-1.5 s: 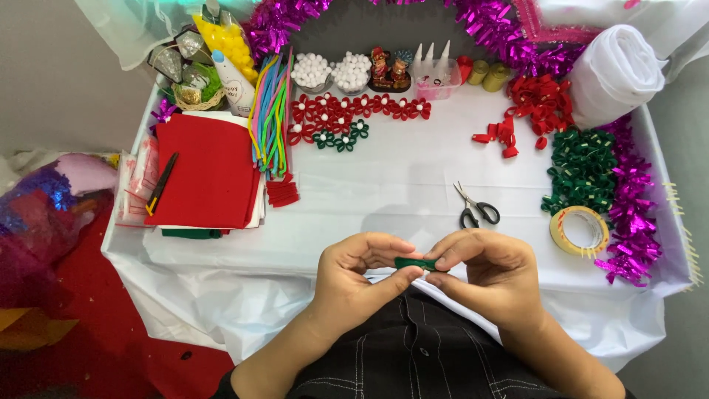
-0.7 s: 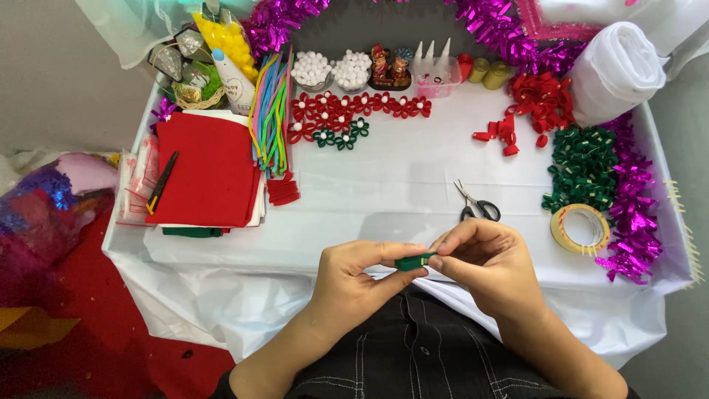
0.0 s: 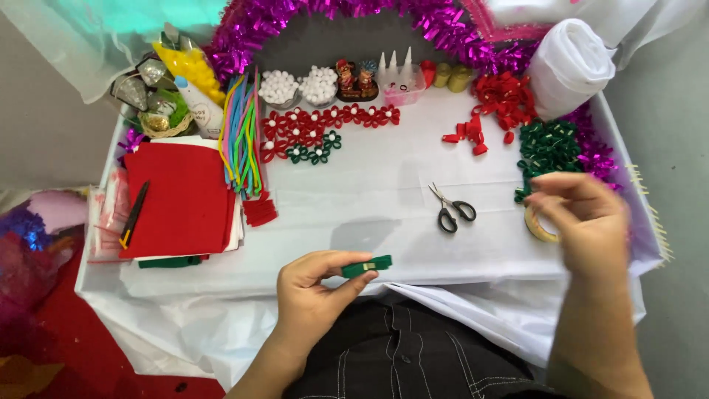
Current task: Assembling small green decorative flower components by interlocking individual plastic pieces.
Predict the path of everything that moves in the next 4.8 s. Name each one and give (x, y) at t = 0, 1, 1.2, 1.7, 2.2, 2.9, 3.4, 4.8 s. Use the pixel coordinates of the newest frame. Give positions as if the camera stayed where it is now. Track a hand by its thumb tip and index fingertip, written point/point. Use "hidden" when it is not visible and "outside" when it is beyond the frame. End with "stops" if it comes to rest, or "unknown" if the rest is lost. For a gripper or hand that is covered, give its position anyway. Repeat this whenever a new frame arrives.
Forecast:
green looped flower: (367, 266) (341, 244) (346, 241) (373, 239) (370, 242) (373, 240) (374, 248) (383, 234)
small strip of tape: hidden (625, 165) (631, 151) (393, 245) (376, 245) (380, 235) (381, 244) hidden
left hand: (374, 274)/(368, 257) (349, 253)/(340, 235) (354, 249)/(346, 233) (378, 245)/(366, 230) (373, 246)/(367, 234) (373, 248)/(367, 236) (381, 252)/(367, 244) (371, 236)/(373, 231)
right hand: (532, 199)/(542, 182) (625, 162)/(636, 164) (637, 143)/(642, 147) (397, 244)/(397, 243) (381, 243)/(381, 241) (376, 241)/(393, 234) (388, 246)/(398, 215) (399, 236)/(396, 223)

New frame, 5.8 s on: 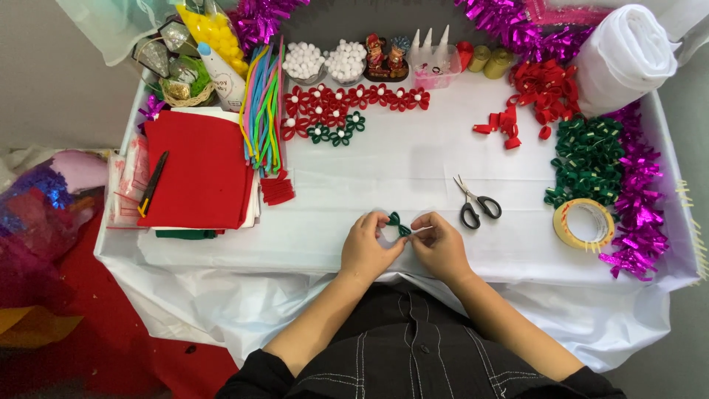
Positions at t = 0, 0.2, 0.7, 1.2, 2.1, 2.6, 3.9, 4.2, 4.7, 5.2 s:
left hand: (402, 241)/(388, 223) (400, 239)/(387, 222) (393, 238)/(384, 218) (392, 238)/(389, 223) (395, 240)/(391, 233) (394, 238)/(393, 230) (393, 235)/(391, 231) (390, 233)/(388, 231) (391, 233)/(390, 229) (384, 227)/(386, 228)
right hand: (413, 241)/(414, 229) (409, 241)/(409, 229) (398, 242)/(396, 209) (400, 241)/(400, 218) (403, 237)/(405, 232) (409, 235)/(409, 227) (412, 235)/(407, 229) (411, 233)/(409, 229) (408, 234)/(407, 230) (405, 236)/(403, 234)

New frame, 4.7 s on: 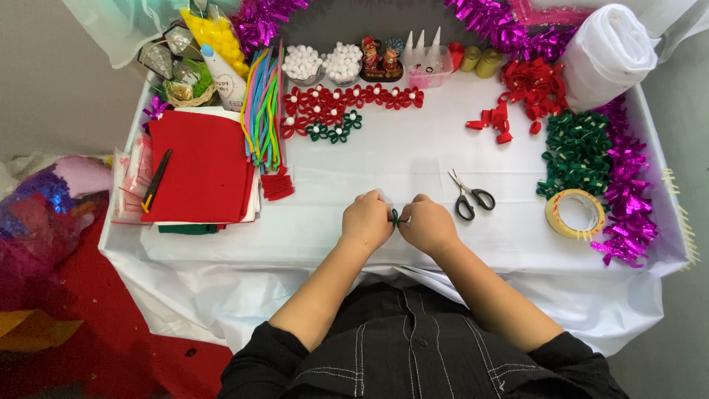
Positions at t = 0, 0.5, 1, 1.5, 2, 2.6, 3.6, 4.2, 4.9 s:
left hand: (389, 225)/(388, 221) (382, 220)/(383, 221) (380, 217)/(385, 219) (365, 208)/(361, 200) (353, 210)/(349, 203) stops
right hand: (405, 225)/(404, 222) (402, 228)/(400, 225) (407, 225)/(403, 226) (407, 216)/(400, 213) (408, 218)/(397, 214) (404, 220)/(387, 211) (411, 217)/(405, 212) (405, 225)/(400, 221) (405, 223)/(399, 222)

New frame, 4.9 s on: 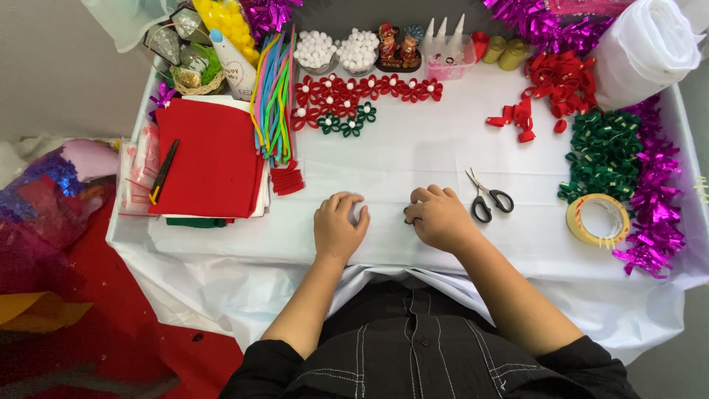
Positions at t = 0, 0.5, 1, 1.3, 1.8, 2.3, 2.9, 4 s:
left hand: (364, 207)/(361, 201) (401, 230)/(395, 203) (404, 227)/(399, 204) (403, 225)/(401, 203) (401, 225)/(399, 203) (390, 215)/(381, 181) (342, 63)/(349, 51) (364, 139)/(363, 133)
right hand: (419, 223)/(412, 221) (421, 239)/(429, 212) (419, 230)/(421, 207) (421, 228)/(421, 208) (421, 228)/(423, 208) (434, 220)/(431, 201) (432, 216)/(431, 209) (428, 216)/(430, 206)

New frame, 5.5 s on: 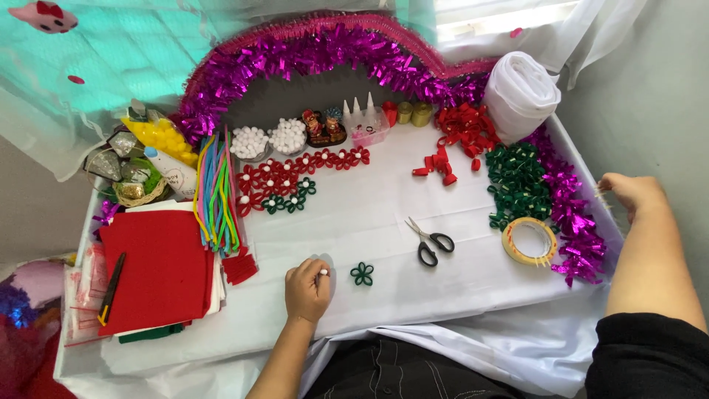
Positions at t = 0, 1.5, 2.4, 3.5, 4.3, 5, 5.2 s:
small white pom-pom: (323, 272) hidden hidden hidden (327, 266) (343, 309) (345, 324)
small strip of tape: (598, 190) (353, 316) (343, 346) (351, 381) (389, 296) (360, 316) (356, 326)
left hand: (320, 277)/(327, 278) (349, 314)/(347, 304) (348, 347)/(333, 341) (354, 381)/(341, 380) (327, 277)/(327, 255) (352, 316)/(327, 276) (358, 328)/(326, 291)
right hand: (599, 186)/(603, 192) (356, 317)/(360, 316) (361, 365)/(344, 343) (353, 381)/(351, 377) (395, 297)/(395, 301) (361, 313)/(364, 317) (359, 321)/(360, 323)

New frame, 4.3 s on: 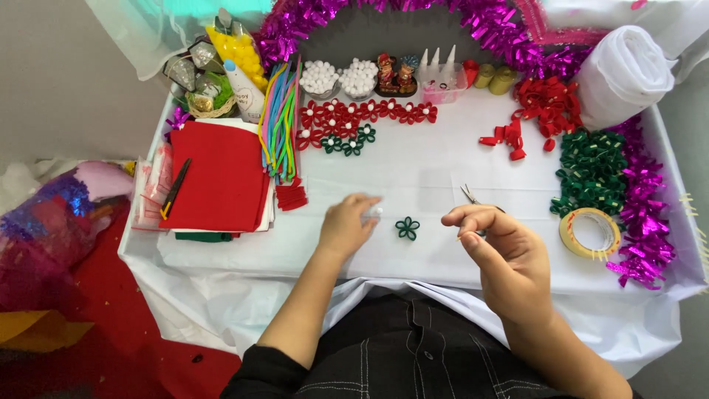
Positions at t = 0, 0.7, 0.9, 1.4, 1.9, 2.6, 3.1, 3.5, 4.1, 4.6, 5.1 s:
small white pom-pom: (377, 211) (415, 234) (421, 243) (426, 249) (424, 253) (430, 266) (439, 261) (440, 267) (435, 267) (438, 263) (439, 221)
small strip of tape: (459, 235) (432, 243) (429, 250) hidden hidden hidden (438, 263) (438, 269) (437, 266) (436, 264) hidden
left hand: (375, 221)/(378, 200) (420, 244)/(406, 199) (430, 252)/(412, 207) (431, 264)/(417, 223) (421, 257)/(420, 231) (426, 270)/(419, 216) (431, 264)/(415, 218) (436, 268)/(411, 219) (422, 258)/(410, 243) (430, 265)/(406, 230) (416, 234)/(402, 195)
right hand: (466, 236)/(464, 241) (434, 241)/(435, 245) (433, 246)/(432, 249) (438, 247)/(441, 252) (432, 254)/(455, 238) (436, 267)/(436, 248) (440, 271)/(435, 258) (439, 275)/(439, 265) (433, 270)/(440, 260) (439, 271)/(444, 261) (434, 227)/(439, 217)

